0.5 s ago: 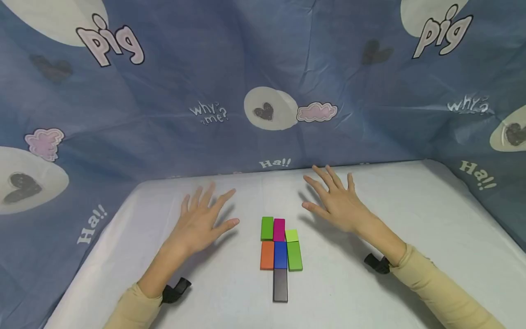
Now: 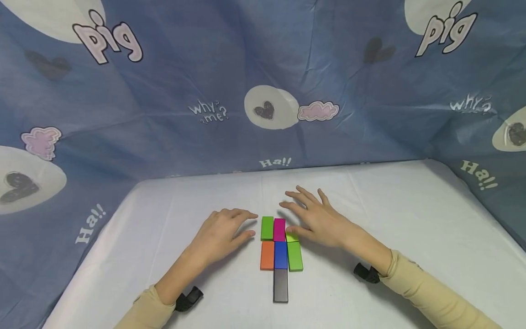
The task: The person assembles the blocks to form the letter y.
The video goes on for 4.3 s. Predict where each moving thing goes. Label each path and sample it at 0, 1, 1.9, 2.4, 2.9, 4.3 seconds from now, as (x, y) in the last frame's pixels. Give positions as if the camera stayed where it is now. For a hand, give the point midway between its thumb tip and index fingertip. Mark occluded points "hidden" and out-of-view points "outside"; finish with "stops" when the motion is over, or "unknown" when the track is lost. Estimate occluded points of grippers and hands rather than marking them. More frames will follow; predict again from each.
magenta rectangular block: (279, 229) (279, 229) (287, 215) (296, 203) (298, 198) (299, 188)
green rectangular block: (267, 228) (267, 227) (270, 223) (277, 221) (283, 219) (287, 208)
left hand: (250, 224) (264, 231) (264, 229) (271, 228) (278, 226) (281, 221)
right hand: (278, 216) (275, 235) (282, 223) (292, 212) (295, 206) (295, 198)

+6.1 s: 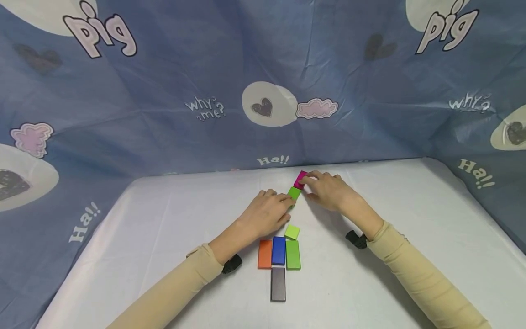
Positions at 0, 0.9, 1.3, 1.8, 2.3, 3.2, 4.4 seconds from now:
left hand: (287, 209) (292, 210) (291, 210) (289, 217) (289, 229) stops

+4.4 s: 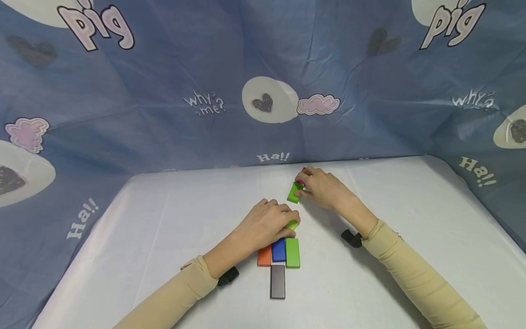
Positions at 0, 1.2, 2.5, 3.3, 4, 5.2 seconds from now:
small lime square block: (292, 225) (288, 221) (289, 210) stops
left hand: (289, 231) (285, 226) (286, 212) (290, 215) (290, 216) (285, 219)

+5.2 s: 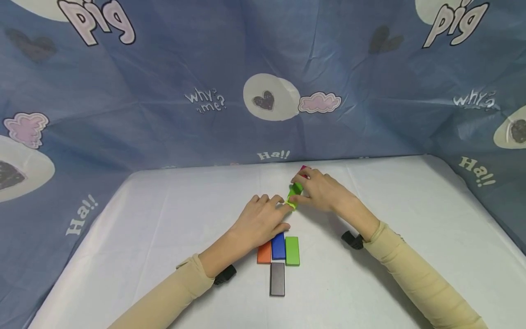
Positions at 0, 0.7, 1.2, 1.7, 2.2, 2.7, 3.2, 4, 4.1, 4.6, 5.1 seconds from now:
blue rectangular block: (279, 246) (279, 246) (279, 246) (279, 246) (279, 247) (277, 242) (272, 226) (268, 208) (268, 206) (271, 196) (274, 191)
left hand: (285, 218) (276, 222) (275, 228) (278, 243) (276, 247) (275, 242) (269, 225) (266, 206) (266, 204) (268, 195) (272, 190)

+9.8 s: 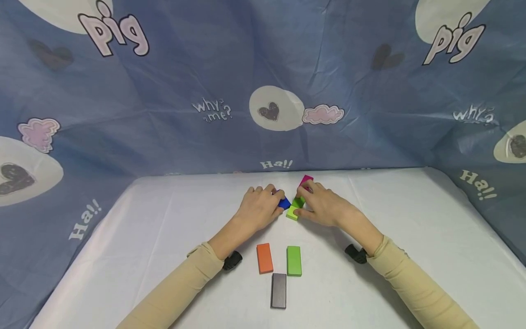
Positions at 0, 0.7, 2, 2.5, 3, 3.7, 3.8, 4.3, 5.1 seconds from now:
green rectangular block: (294, 260) (294, 260) (294, 260) (294, 260) (293, 257) (290, 252) (288, 250) (281, 236) (269, 222)
left hand: (277, 203) (272, 207) (289, 257) (289, 261) (288, 259) (284, 253) (283, 250) (276, 237) (265, 222)

